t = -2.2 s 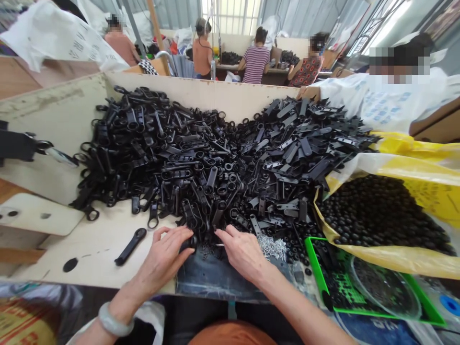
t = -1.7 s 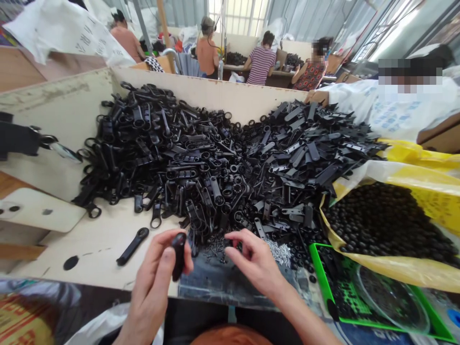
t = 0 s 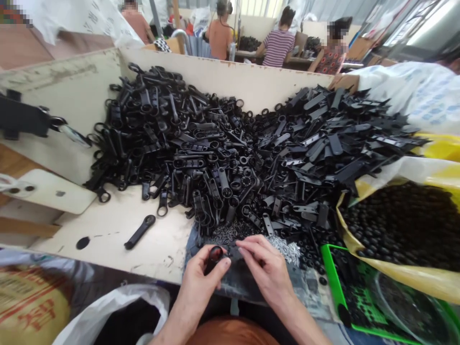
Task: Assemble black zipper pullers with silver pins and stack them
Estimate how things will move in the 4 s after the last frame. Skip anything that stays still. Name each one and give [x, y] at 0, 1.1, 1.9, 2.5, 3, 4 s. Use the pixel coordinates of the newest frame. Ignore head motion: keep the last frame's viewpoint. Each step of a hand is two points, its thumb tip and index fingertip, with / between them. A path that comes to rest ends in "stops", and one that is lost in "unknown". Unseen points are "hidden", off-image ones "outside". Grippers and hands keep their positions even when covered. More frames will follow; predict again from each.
black ring-ended zipper puller: [213, 262] [229, 281] [230, 286] [232, 285] [240, 304] [222, 301]
left hand: [229, 257]/[223, 254] [242, 270]/[244, 267] [231, 296]/[245, 274] [244, 285]/[247, 277] [231, 315]/[248, 298] [238, 305]/[233, 292]
right hand: [240, 245]/[232, 244] [248, 277]/[241, 269] [243, 273]/[237, 270] [246, 282]/[237, 276] [244, 308]/[238, 285] [230, 287]/[221, 279]

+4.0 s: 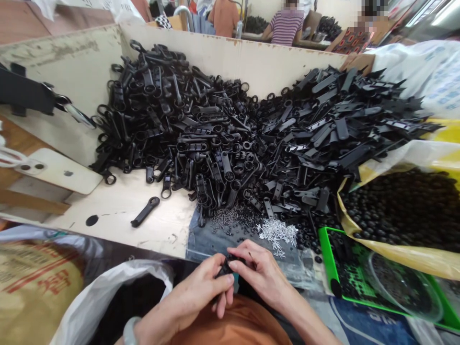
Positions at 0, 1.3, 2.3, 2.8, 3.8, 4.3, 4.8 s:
black ring-ended zipper puller: [224, 272] [215, 234] [231, 237] [230, 236] [241, 249] [245, 254] [244, 247]
left hand: [238, 275]/[234, 266] [233, 232]/[227, 238] [250, 234]/[242, 242] [251, 232]/[242, 240] [258, 248]/[241, 253] [254, 262]/[250, 241] [251, 261]/[248, 238]
right hand: [232, 260]/[223, 254] [244, 230]/[239, 237] [249, 233]/[243, 236] [252, 233]/[245, 236] [259, 252]/[254, 249] [257, 248]/[251, 243] [255, 244]/[249, 248]

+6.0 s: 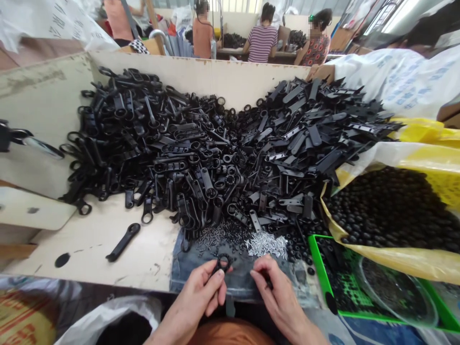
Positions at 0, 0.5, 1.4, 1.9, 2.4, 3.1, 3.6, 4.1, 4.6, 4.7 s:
black ring-ended zipper puller: [220, 267] [218, 267] [219, 266] [220, 271] [233, 263] [233, 263] [214, 257] [211, 263] [216, 253] [219, 253]
thin metal pin tool: hidden hidden [226, 273] [260, 253] [294, 234] [295, 219] [258, 242] [251, 262] [245, 255] [246, 257]
flat black cover plate: hidden hidden hidden hidden hidden hidden [246, 255] [235, 270] [225, 264] [226, 262]
left hand: [229, 267]/[230, 275] [227, 265]/[228, 274] [225, 270]/[228, 278] [228, 270]/[225, 270] [236, 263]/[229, 255] [239, 245]/[238, 246] [236, 255]/[223, 245] [228, 270]/[225, 258] [220, 254]/[220, 243] [221, 254]/[221, 243]
right hand: [256, 269]/[254, 277] [259, 278]/[243, 259] [252, 286]/[231, 271] [238, 302]/[224, 274] [297, 242]/[292, 242] [287, 221]/[285, 229] [259, 244]/[262, 262] [246, 271]/[249, 283] [233, 265]/[231, 273] [233, 265]/[231, 271]

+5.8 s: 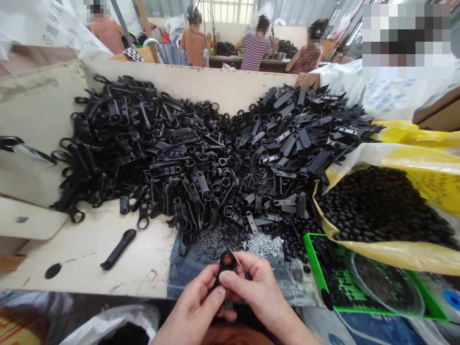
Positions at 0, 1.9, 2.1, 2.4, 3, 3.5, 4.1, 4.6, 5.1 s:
black ring-ended zipper puller: [225, 273] [105, 252] [120, 252] stops
black ring-ended zipper puller: hidden [184, 216] [186, 235] [204, 276] [209, 261] [218, 261] [223, 277] [219, 284] [223, 299]
thin metal pin tool: [234, 257] [191, 219] [204, 239] [227, 273] [237, 197] [229, 270] [234, 285] [239, 298] [239, 301]
left hand: [231, 283]/[233, 268] [113, 252]/[111, 243] unknown
right hand: [219, 272]/[226, 276] [192, 224]/[192, 220] [200, 237]/[202, 238] [226, 268]/[223, 258] [243, 208]/[241, 209] [235, 262]/[226, 262] [243, 283]/[235, 280] [237, 299]/[230, 281] [235, 306]/[223, 286]

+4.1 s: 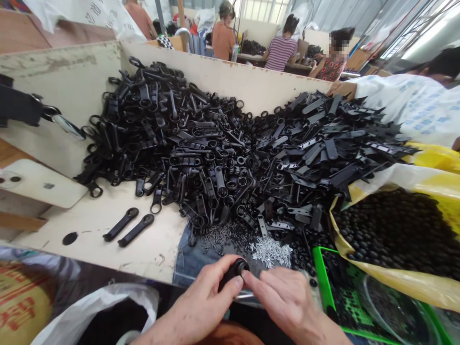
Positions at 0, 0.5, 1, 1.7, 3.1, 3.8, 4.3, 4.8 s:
black ring-ended zipper puller: [233, 273] [228, 279] [231, 295] [237, 289] [215, 283] [202, 253] [199, 262] [211, 259]
thin metal pin tool: [244, 282] [248, 296] [249, 299] hidden [227, 262] [229, 255] [230, 251] [252, 237]
left hand: [240, 277]/[244, 263] [240, 279]/[246, 278] [238, 293]/[248, 293] [235, 296]/[244, 279] [227, 288]/[212, 268] [201, 253]/[201, 256] [208, 263]/[203, 272] [229, 253]/[219, 268]
right hand: [255, 283]/[245, 278] [247, 297]/[240, 278] [244, 303]/[233, 281] [243, 285]/[246, 251] [221, 277]/[212, 263] [241, 260]/[237, 264] [237, 255]/[233, 261] [238, 247]/[235, 254]

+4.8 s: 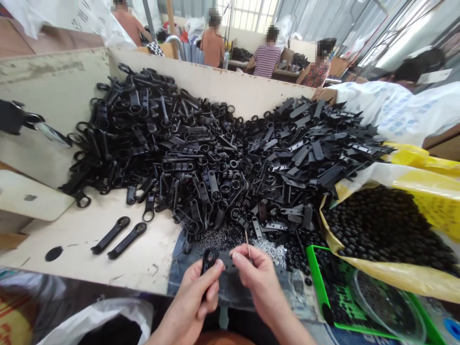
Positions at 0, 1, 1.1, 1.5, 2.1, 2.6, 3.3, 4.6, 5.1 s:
black ring-ended zipper puller: [207, 265] [211, 268] [215, 270] [223, 273] [222, 274] [220, 291] [219, 279] stops
thin metal pin tool: [247, 241] hidden hidden hidden hidden hidden [224, 282] [228, 287] hidden
left hand: [225, 258]/[216, 274] [231, 262]/[226, 275] [234, 263]/[228, 276] [239, 271]/[230, 281] [240, 270]/[231, 280] [231, 301]/[231, 283] [225, 289]/[226, 285] [224, 279]/[226, 288] [227, 281]/[226, 291]
right hand: [233, 252]/[231, 259] [231, 267]/[228, 272] [235, 270]/[231, 274] [242, 276]/[237, 281] [242, 282]/[237, 278] [233, 283]/[228, 281] [230, 284]/[224, 291] [241, 294]/[225, 288] [239, 298]/[223, 294]

